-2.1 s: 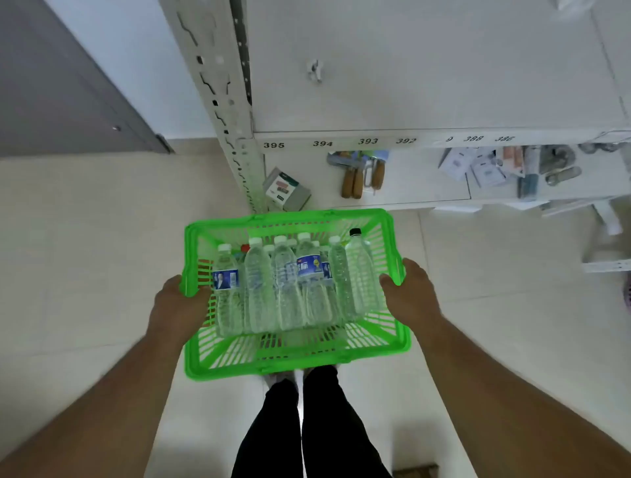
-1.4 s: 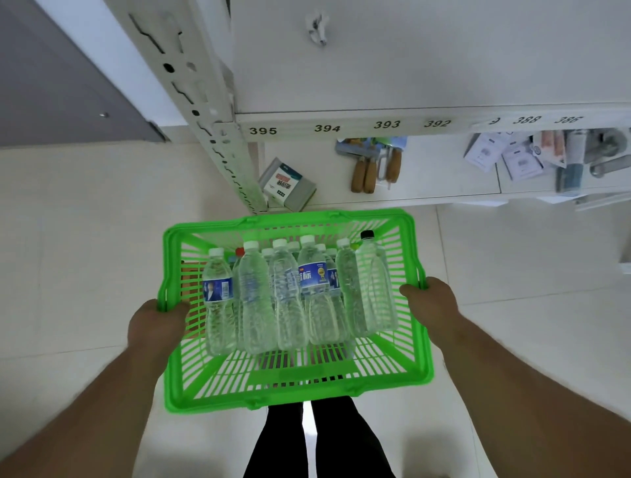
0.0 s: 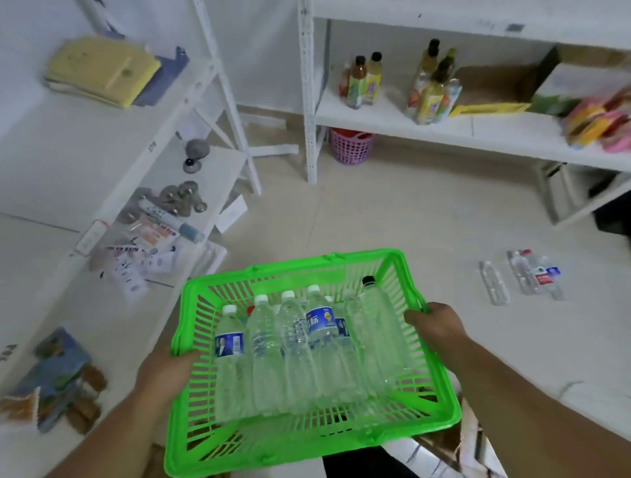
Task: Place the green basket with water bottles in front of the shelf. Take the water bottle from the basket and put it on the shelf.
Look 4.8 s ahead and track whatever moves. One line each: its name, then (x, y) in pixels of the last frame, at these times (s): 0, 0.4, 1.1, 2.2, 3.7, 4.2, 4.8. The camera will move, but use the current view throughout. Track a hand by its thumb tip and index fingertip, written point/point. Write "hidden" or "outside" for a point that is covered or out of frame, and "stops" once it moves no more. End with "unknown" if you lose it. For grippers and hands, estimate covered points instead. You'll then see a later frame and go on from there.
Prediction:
green plastic basket: (311, 363) (373, 247) (366, 141) (357, 172) (357, 166) stops
unlabeled white-capped water bottle: (297, 350) (297, 350) (297, 350) (297, 350) (350, 192) (353, 195) (352, 145)
blue-labeled water bottle: (326, 343) (326, 343) (326, 343) (326, 343) (361, 193) (365, 198) (376, 144)
left hand: (203, 355)/(194, 362) (263, 218)/(256, 248) (297, 137)/(290, 159) (315, 172)/(311, 183) (352, 192)/(346, 196) (360, 196)/(350, 200) (355, 153)/(352, 147)
right hand: (405, 318)/(417, 328) (468, 228)/(464, 257) (442, 163)/(438, 184) (407, 181)/(402, 196) (360, 184)/(363, 186) (359, 188)/(365, 194) (374, 133)/(376, 140)

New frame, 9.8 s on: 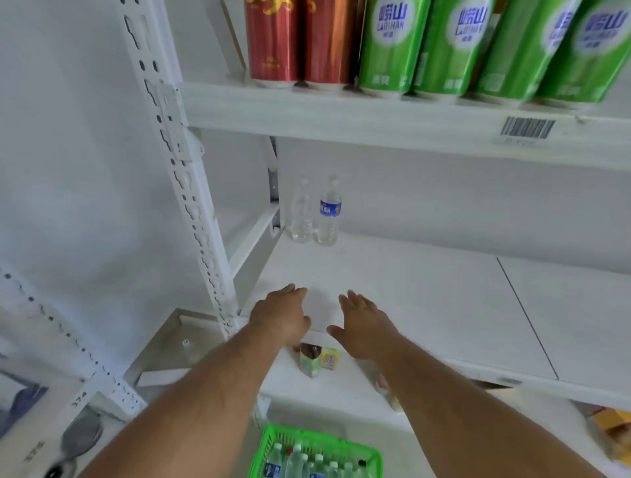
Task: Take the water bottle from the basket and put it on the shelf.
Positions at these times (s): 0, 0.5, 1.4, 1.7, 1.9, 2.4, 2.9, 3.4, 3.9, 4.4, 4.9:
unlabeled white-capped water bottle: (294, 463) (294, 463) (294, 463) (294, 463) (294, 463) outside outside outside (283, 448) (273, 401) (289, 398)
black-capped clear water bottle: (362, 470) (362, 470) (362, 470) (362, 470) (362, 470) outside outside outside (323, 444) (338, 374) (376, 363)
left hand: (308, 313)/(303, 281) (325, 466)/(317, 419) outside/(267, 463) outside/(275, 474) outside/(280, 476) outside outside outside (288, 474)/(277, 471) (278, 439)/(274, 415) (303, 434)/(295, 404)
right hand: (328, 324)/(343, 292) (355, 476)/(369, 429) outside outside outside outside outside outside (316, 429)/(328, 435) (322, 363)/(340, 355) (362, 358)/(376, 339)

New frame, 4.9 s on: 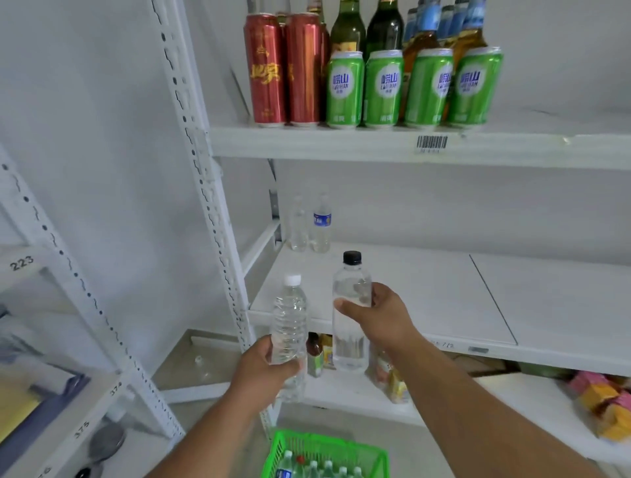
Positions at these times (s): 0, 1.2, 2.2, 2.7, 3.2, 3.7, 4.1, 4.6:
unlabeled white-capped water bottle: (289, 337) (293, 250) (297, 234) stops
black-capped clear water bottle: (351, 311) (323, 239) stops
left hand: (301, 367)/(294, 348) (299, 267)/(294, 258) (303, 247)/(296, 240) (304, 244)/(297, 235) (300, 261)/(286, 250) (296, 288)/(295, 267) (301, 328)/(298, 306) (308, 441)/(304, 407)
right hand: (338, 302)/(349, 293) (314, 232)/(324, 229) (312, 231)/(321, 226) (313, 230)/(321, 224) (322, 252)/(338, 244) (316, 290)/(332, 271) (314, 330)/(328, 305) (355, 449)/(373, 420)

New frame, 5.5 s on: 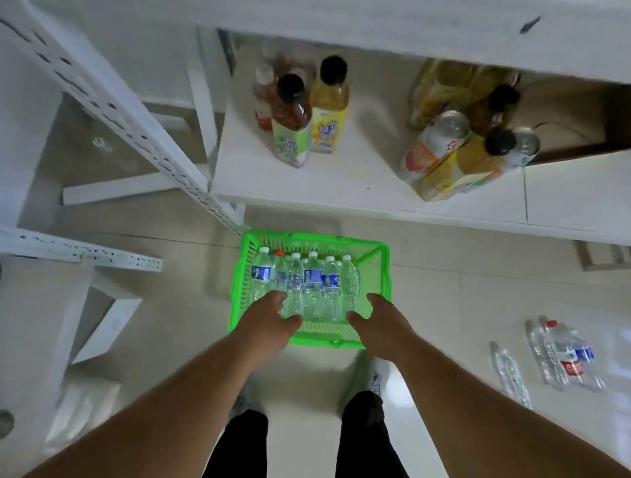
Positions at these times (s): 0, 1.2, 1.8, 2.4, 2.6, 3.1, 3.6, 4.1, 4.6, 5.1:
blue-labeled water bottle: (330, 288) (332, 287) (325, 285) (137, 465) hidden hidden hidden hidden hidden hidden
unlabeled white-capped water bottle: (349, 285) (351, 287) (351, 276) outside hidden hidden hidden hidden hidden hidden
left hand: (300, 318)/(284, 295) (344, 296)/(322, 297) (336, 302)/(313, 291) outside/(180, 437) unknown
right hand: (346, 311)/(369, 293) (338, 271)/(348, 279) (341, 260)/(350, 266) (318, 319)/(373, 300) unknown

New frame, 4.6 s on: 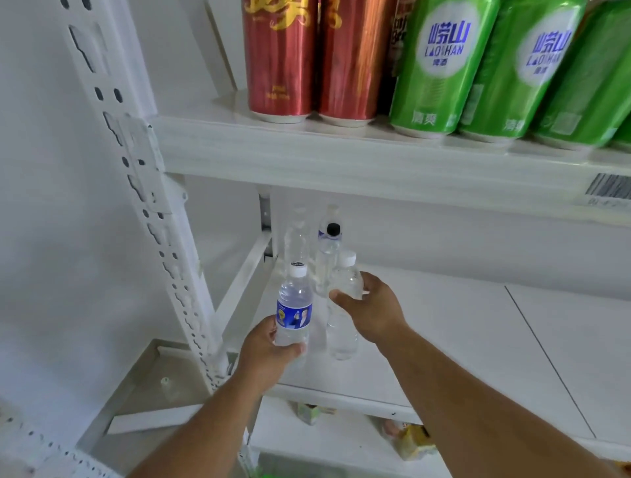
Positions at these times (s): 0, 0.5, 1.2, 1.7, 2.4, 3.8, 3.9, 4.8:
blue-labeled water bottle: (293, 317) (294, 283) (294, 273) (295, 273) (295, 273) hidden hidden hidden
unlabeled white-capped water bottle: (344, 306) (330, 281) (329, 274) (329, 279) (329, 279) hidden hidden hidden
left hand: (305, 348)/(295, 327) (304, 303)/(293, 284) (303, 293)/(288, 274) (300, 335)/(287, 302) outside/(313, 462) outside outside outside
right hand: (332, 289)/(345, 275) (322, 273)/(334, 262) (321, 277)/(334, 263) (331, 313)/(347, 299) outside/(373, 454) outside outside outside

